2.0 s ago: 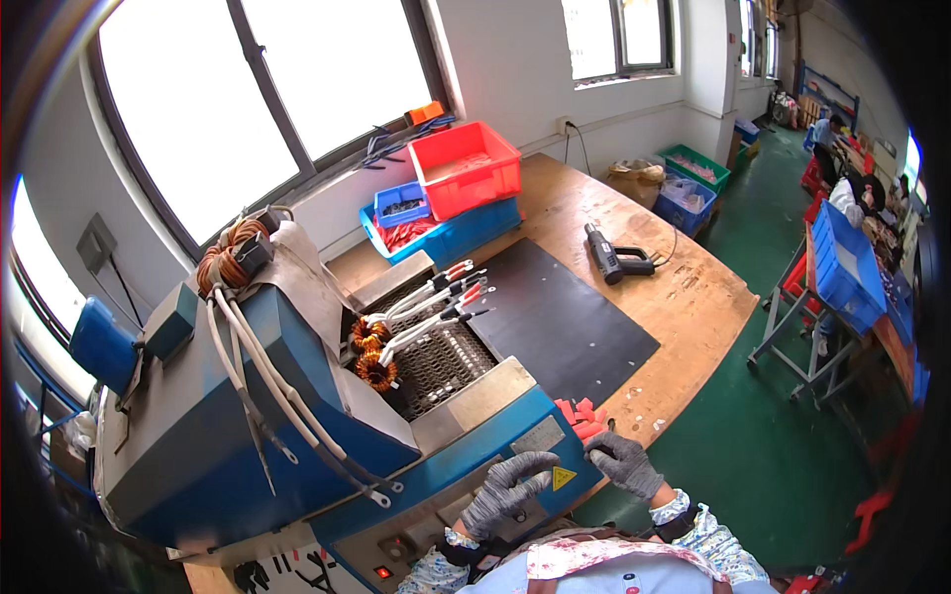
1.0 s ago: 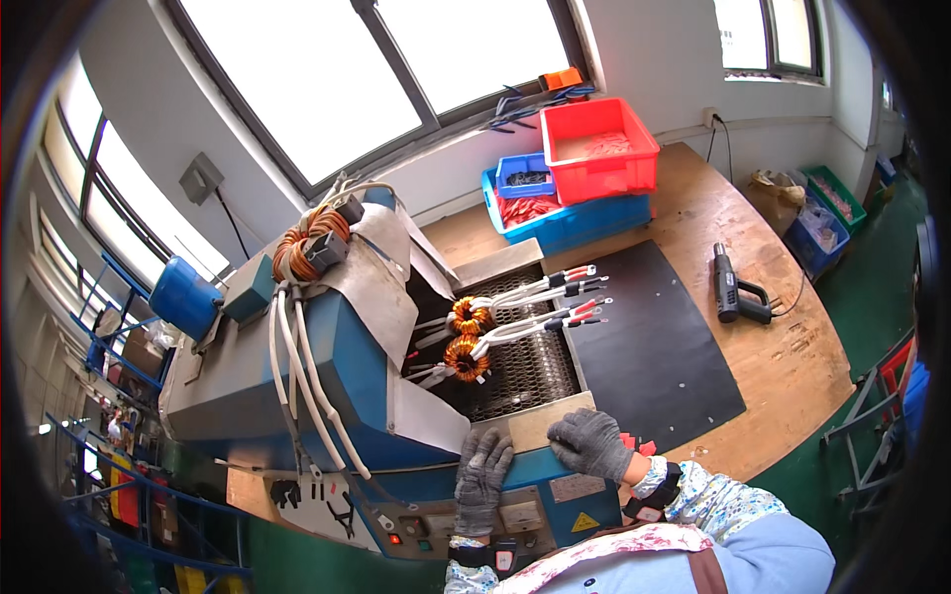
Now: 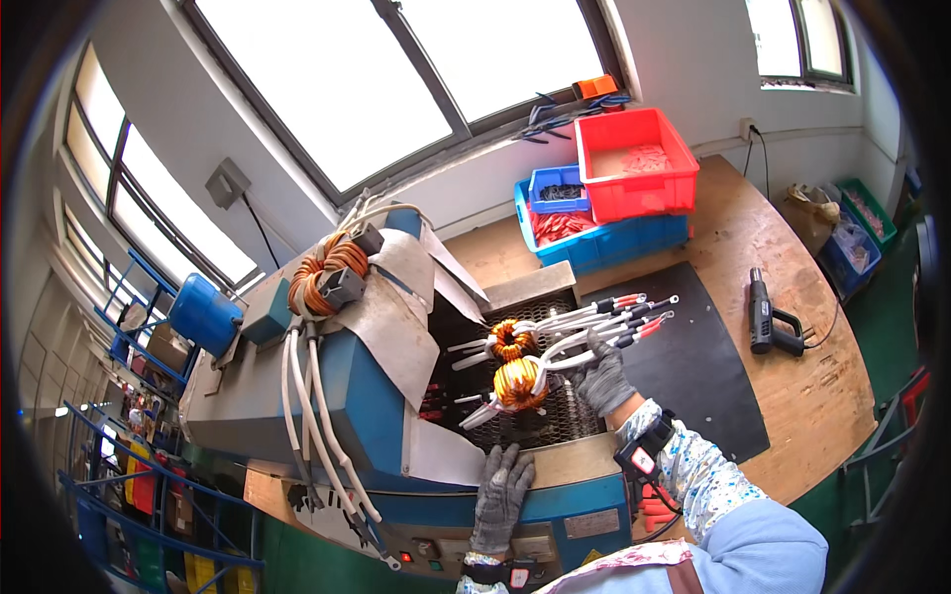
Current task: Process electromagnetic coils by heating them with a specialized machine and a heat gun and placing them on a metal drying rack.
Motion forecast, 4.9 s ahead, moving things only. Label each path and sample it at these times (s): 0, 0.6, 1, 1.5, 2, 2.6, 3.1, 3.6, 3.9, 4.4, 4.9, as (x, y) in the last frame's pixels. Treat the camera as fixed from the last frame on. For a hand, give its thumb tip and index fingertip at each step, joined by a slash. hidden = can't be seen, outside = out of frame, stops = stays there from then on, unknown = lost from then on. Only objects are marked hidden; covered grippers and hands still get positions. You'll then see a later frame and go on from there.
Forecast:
pair of copper coils with white leads: (517, 365) (529, 362) (574, 377) hidden hidden hidden hidden hidden hidden hidden hidden
left hand: (497, 471)/(498, 447) (499, 437)/(503, 408) (531, 453)/(546, 426) (694, 574)/(701, 570) outside unknown
right hand: (589, 333)/(574, 328) (592, 321)/(578, 313) (708, 365)/(670, 355) unknown

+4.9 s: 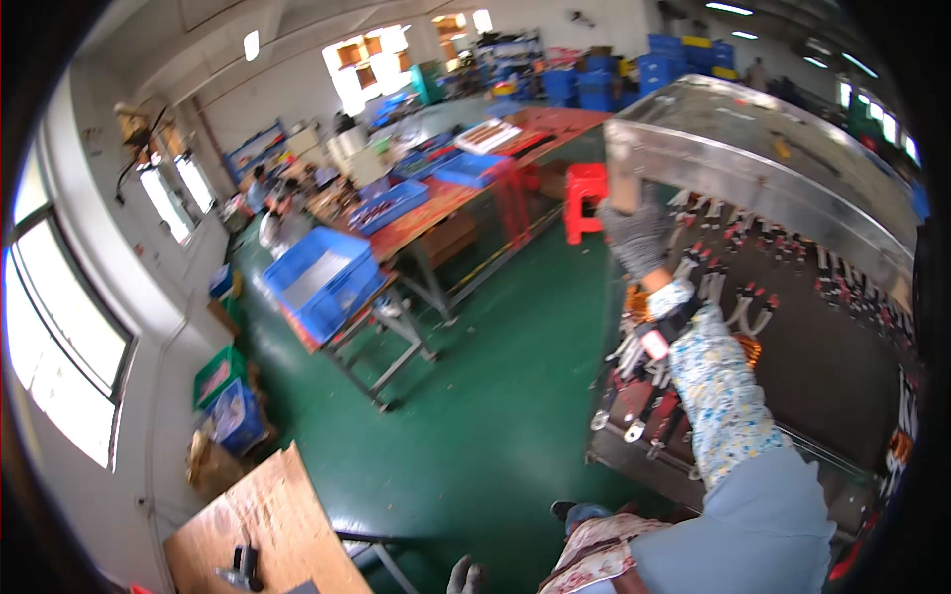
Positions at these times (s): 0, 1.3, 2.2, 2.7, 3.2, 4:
steel rack cart: (773, 290) (706, 288) hidden hidden hidden hidden
left hand: (474, 569)/(468, 559) (494, 523)/(490, 515) outside outside unknown
right hand: (605, 202)/(626, 176) (613, 158)/(626, 149) (474, 458)/(472, 457) outside unknown

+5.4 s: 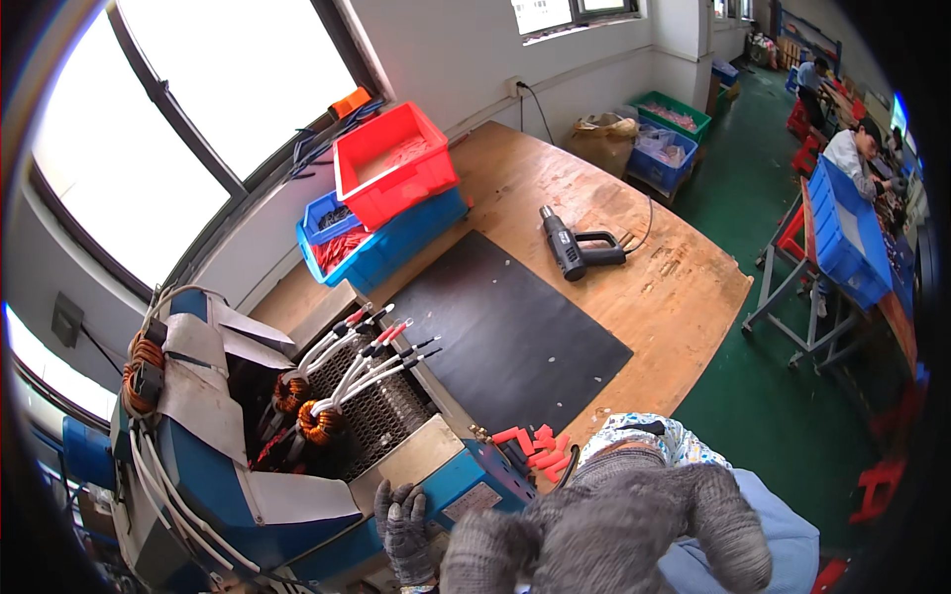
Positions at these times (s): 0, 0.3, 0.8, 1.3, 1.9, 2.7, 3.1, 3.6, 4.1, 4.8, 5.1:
pair of copper coils with white leads: (306, 407) (306, 407) (306, 407) (295, 394) (298, 382) (315, 397) (492, 413) outside hidden hidden hidden
left hand: (387, 507)/(384, 484) (400, 505)/(391, 486) (409, 510)/(399, 489) (388, 494)/(377, 470) (334, 428)/(323, 413) (336, 467)/(346, 441) (476, 473)/(488, 412) (672, 548)/(677, 543) (737, 592)/(727, 593) unknown
right hand: outside/(494, 517) (408, 453)/(407, 441) (362, 393)/(345, 384) (334, 380)/(331, 377) (339, 374)/(334, 360) (376, 312)/(362, 337) (733, 367)/(667, 381) (790, 590)/(776, 588) unknown

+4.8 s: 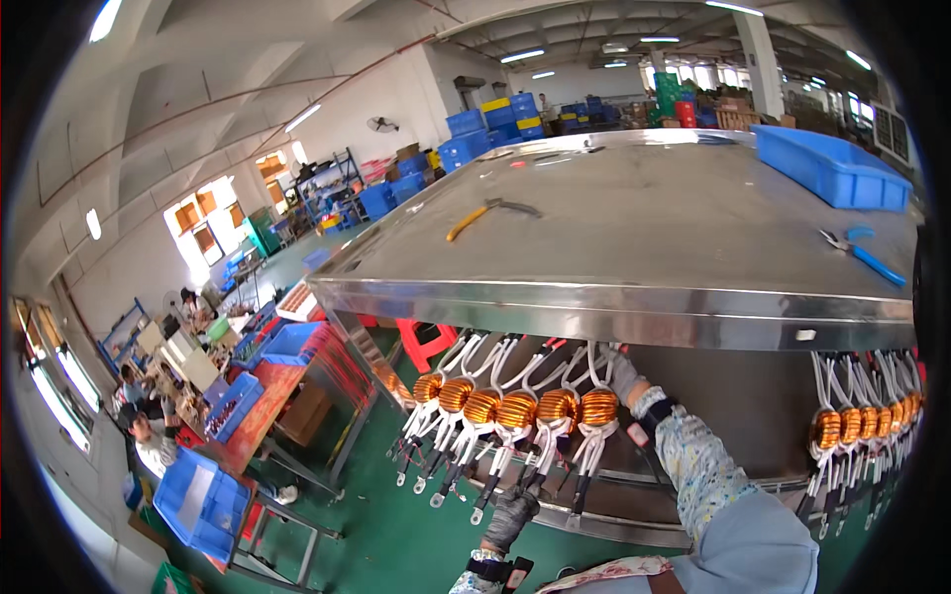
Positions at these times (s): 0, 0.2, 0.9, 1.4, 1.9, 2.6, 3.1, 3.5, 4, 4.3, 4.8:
pair of copper coils with white leads: (578, 408) (584, 408) (587, 406) (581, 388) (575, 381) hidden hidden hidden hidden hidden hidden
left hand: (532, 492)/(537, 486) (524, 493)/(528, 475) (501, 562)/(490, 548) outside outside unknown
right hand: (601, 352)/(589, 350) (603, 373)/(598, 384) (610, 386)/(600, 387) (605, 365)/(597, 366) (580, 392)/(601, 369) unknown

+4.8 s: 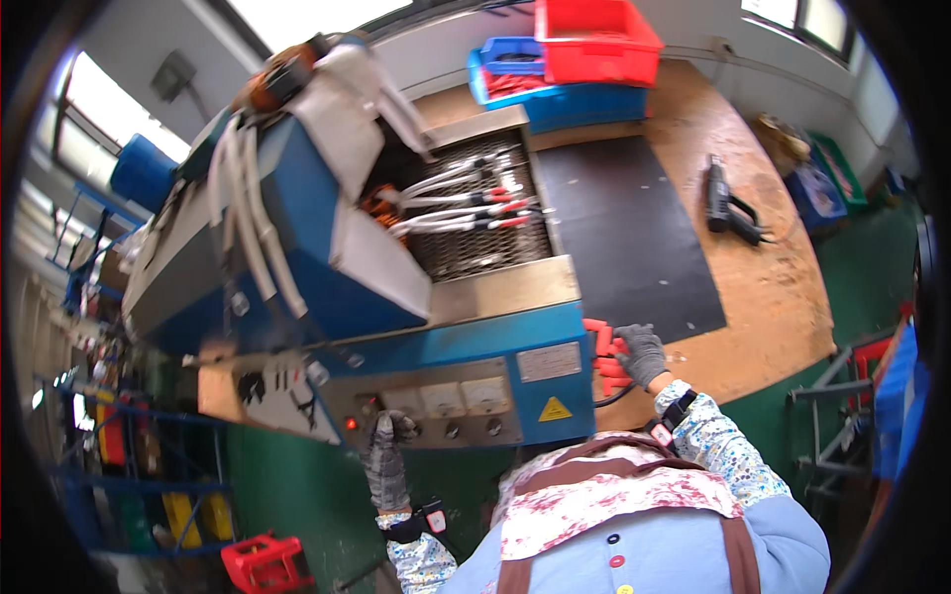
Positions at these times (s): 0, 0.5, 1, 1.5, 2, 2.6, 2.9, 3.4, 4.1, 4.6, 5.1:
red heat-shrink sleeve: hidden hidden (637, 358) (643, 359) (660, 312) (590, 204) (588, 203) (587, 203) stops
left hand: (385, 419)/(398, 415) (414, 438)/(412, 444) (378, 440)/(377, 441) (366, 446)/(342, 435) (377, 436)/(350, 423) (378, 440)/(350, 426) (377, 443)/(352, 431) (410, 419)/(371, 401) (512, 357)/(479, 324) stops
right hand: (619, 350)/(618, 335) (627, 343)/(626, 333) (647, 359)/(647, 343) (647, 357)/(648, 349) (666, 310)/(661, 308) (613, 214)/(611, 213) (603, 200)/(605, 192) (601, 211)/(601, 196) (612, 255)/(611, 239) (591, 338)/(587, 325) (615, 354)/(610, 341)

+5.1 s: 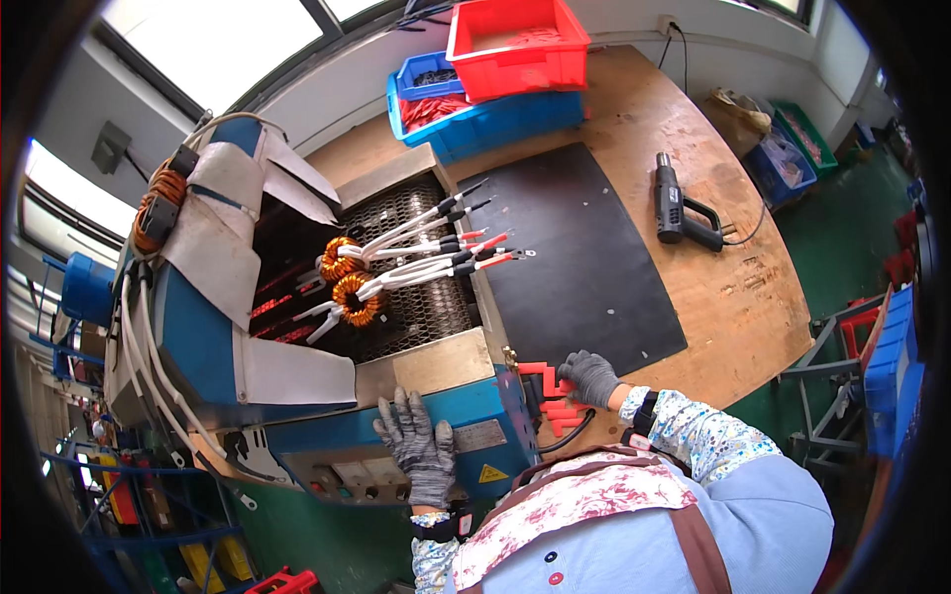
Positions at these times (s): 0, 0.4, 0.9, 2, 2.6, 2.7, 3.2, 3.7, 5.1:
red heat-shrink sleeve: (495, 261) (495, 261) (495, 261) (486, 285) (493, 331) (498, 331) (497, 312) (499, 314) (497, 304)
red heat-shrink sleeve: (566, 383) (565, 339) (518, 240) (495, 270) (542, 263) (539, 261) (540, 263) (551, 256) (495, 272)
right hand: (570, 388)/(565, 376) (562, 345)/(560, 345) (523, 231)/(522, 242) (521, 274)/(507, 252) (541, 269)/(547, 255) (541, 271)/(544, 257) (541, 260)/(541, 247) (551, 257)/(549, 257) (551, 267)/(552, 235)

